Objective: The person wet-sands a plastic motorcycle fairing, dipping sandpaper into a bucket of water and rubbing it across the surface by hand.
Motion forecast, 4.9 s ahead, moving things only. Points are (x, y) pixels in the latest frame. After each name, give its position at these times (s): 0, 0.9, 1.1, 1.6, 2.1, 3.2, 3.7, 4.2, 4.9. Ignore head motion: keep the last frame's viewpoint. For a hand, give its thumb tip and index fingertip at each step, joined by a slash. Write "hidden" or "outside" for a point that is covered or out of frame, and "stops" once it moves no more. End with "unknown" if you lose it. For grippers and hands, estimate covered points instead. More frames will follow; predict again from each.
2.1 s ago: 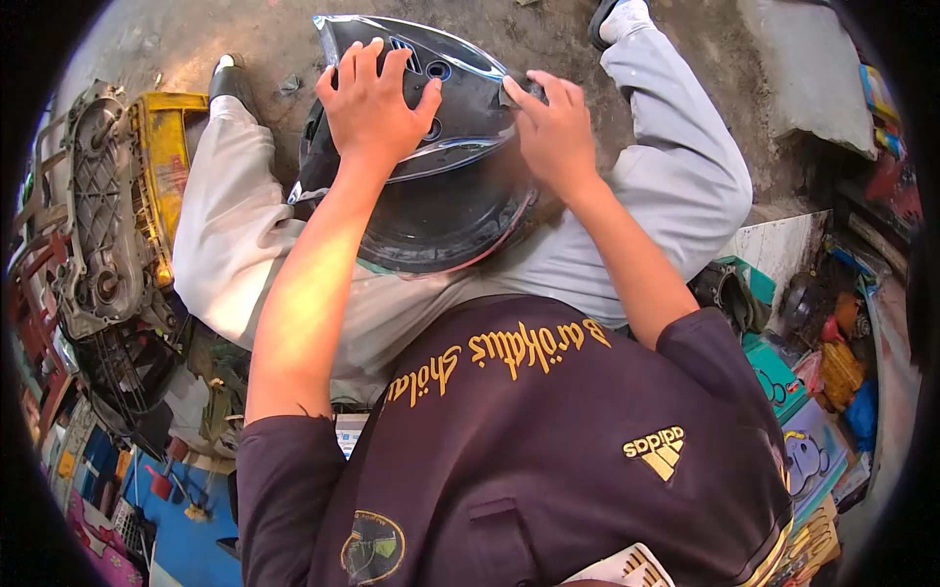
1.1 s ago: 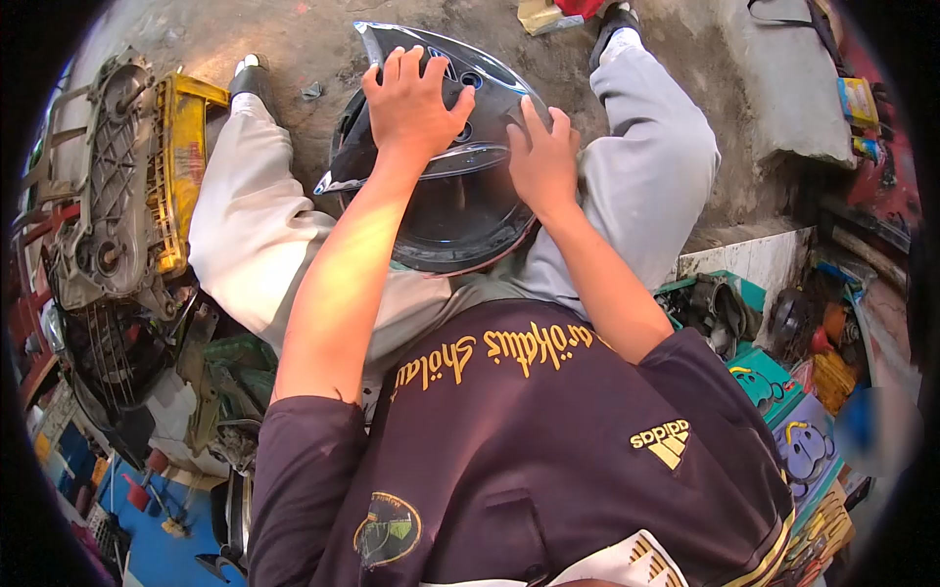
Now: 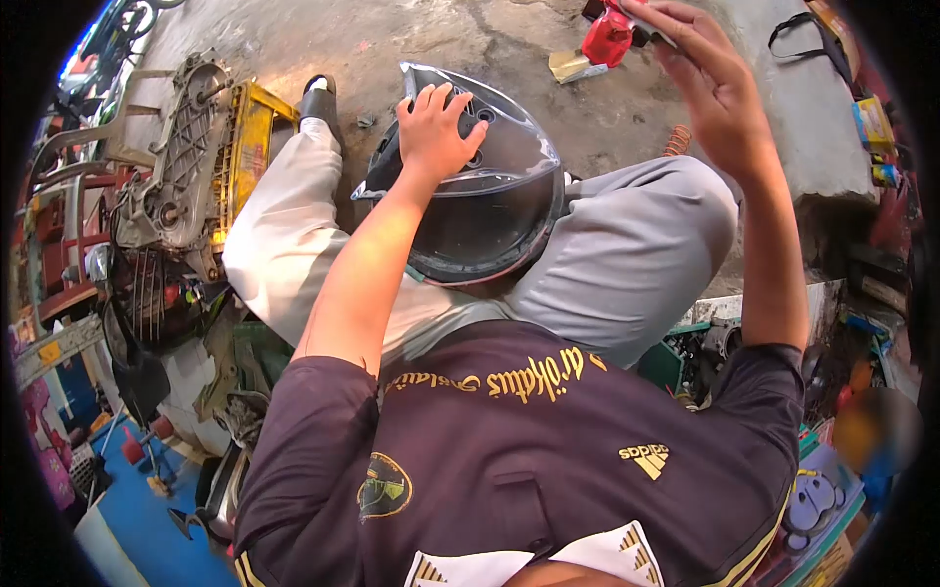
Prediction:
black and chrome plastic fairing: (467, 135) (453, 133) (449, 135) (410, 143) (427, 124) (474, 117) (456, 126) (449, 152) (480, 124)
small folded piece of sandpaper: (646, 29) (561, 83) (530, 124) (518, 147) (515, 141) (556, 141) (530, 177) (493, 220) (507, 196)
left hand: (481, 123)/(467, 95) (473, 130)/(473, 99) (462, 135)/(465, 101) (418, 148)/(426, 115) (447, 126)/(449, 93) (494, 126)/(487, 89) (439, 113)/(423, 79) (441, 129)/(444, 95) (496, 119)/(498, 80)
right hand: (649, 46)/(618, 6) (570, 95)/(542, 71) (551, 141)/(523, 117) (525, 163)/(512, 138) (519, 158)/(512, 132) (547, 157)/(551, 130) (515, 186)/(531, 170) (477, 228)/(500, 211) (491, 186)/(514, 180)

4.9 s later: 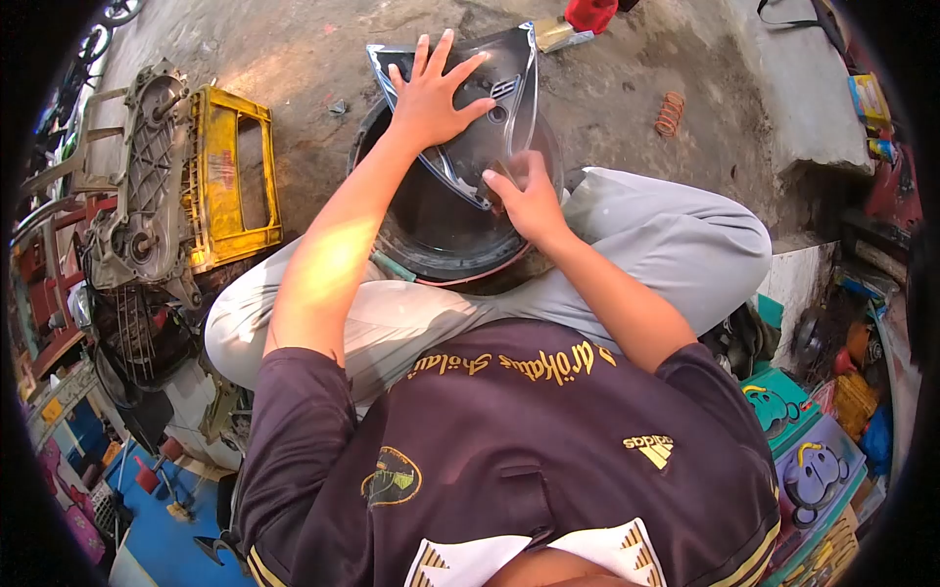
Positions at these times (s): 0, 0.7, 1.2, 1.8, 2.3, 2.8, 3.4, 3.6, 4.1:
black and chrome plastic fairing: (467, 106) (454, 104) (474, 88) stops
small folded piece of sandpaper: (502, 183) (601, 122) (525, 148) (528, 153) (544, 134) (532, 148) (537, 148) (525, 153) (536, 149)
left hand: (484, 100)/(484, 56) (445, 149)/(455, 92) (483, 121)/(477, 69) (495, 113)/(482, 62) (506, 118)/(486, 64) (506, 117)/(487, 63) unknown
right hand: (485, 175)/(508, 165) (586, 122)/(593, 92) (522, 166)/(525, 133) (527, 163)/(528, 136) (530, 155)/(534, 127) (524, 162)/(528, 134) (519, 162)/(538, 130) (518, 168)/(529, 138) (525, 161)/(532, 133)

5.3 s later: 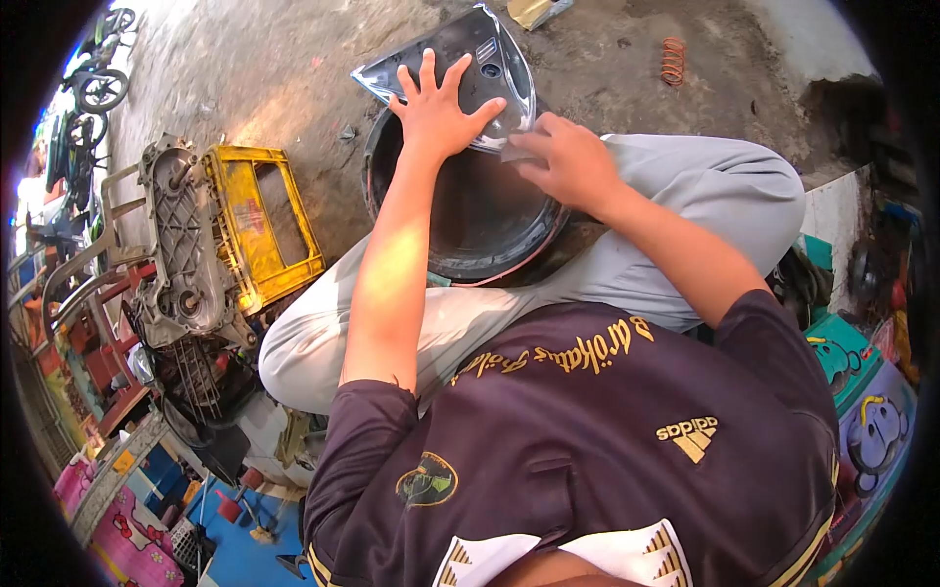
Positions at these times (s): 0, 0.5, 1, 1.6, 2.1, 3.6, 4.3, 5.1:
small folded piece of sandpaper: (520, 151) (517, 152) (515, 152) (529, 133) (530, 140) (524, 147) (520, 151) (524, 142)
right hand: (521, 167)/(517, 142) (526, 159)/(513, 136) (522, 164)/(511, 146) (534, 147)/(521, 122) (535, 156)/(524, 131) (536, 155)/(523, 129) (527, 166)/(517, 140) (533, 156)/(521, 131)

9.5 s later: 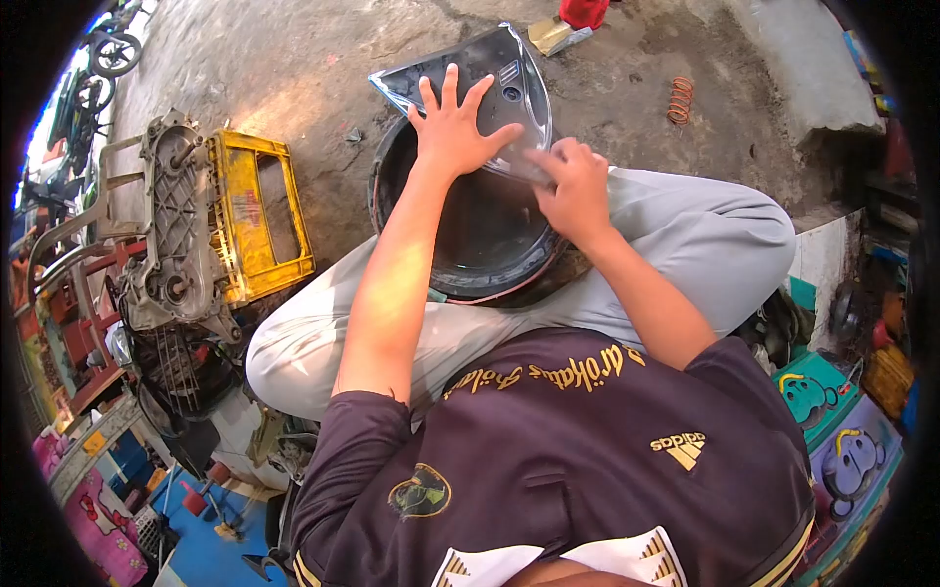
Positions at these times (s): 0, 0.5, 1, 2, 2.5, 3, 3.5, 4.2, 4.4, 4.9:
small folded piece of sandpaper: (532, 167) (527, 176) (525, 178) (534, 167) (542, 157) (543, 158) (534, 169) (549, 153) stops
right hand: (534, 183)/(528, 155) (532, 188)/(522, 163) (531, 193)/(521, 166) (539, 173)/(533, 146) (547, 169)/(541, 143) (549, 173)/(538, 146) (543, 176)/(536, 151) (545, 172)/(539, 149) (551, 169)/(545, 145) (548, 181)/(540, 150)

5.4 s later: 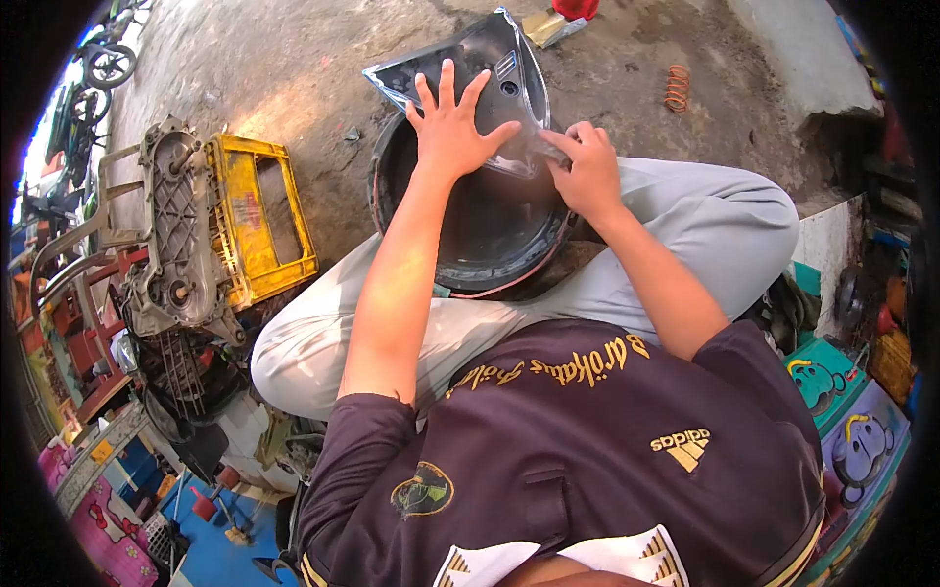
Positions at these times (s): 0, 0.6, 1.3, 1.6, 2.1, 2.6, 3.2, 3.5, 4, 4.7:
small folded piece of sandpaper: (548, 147) (540, 158) (536, 160) (532, 163) (536, 159) (542, 147) (534, 157) stops

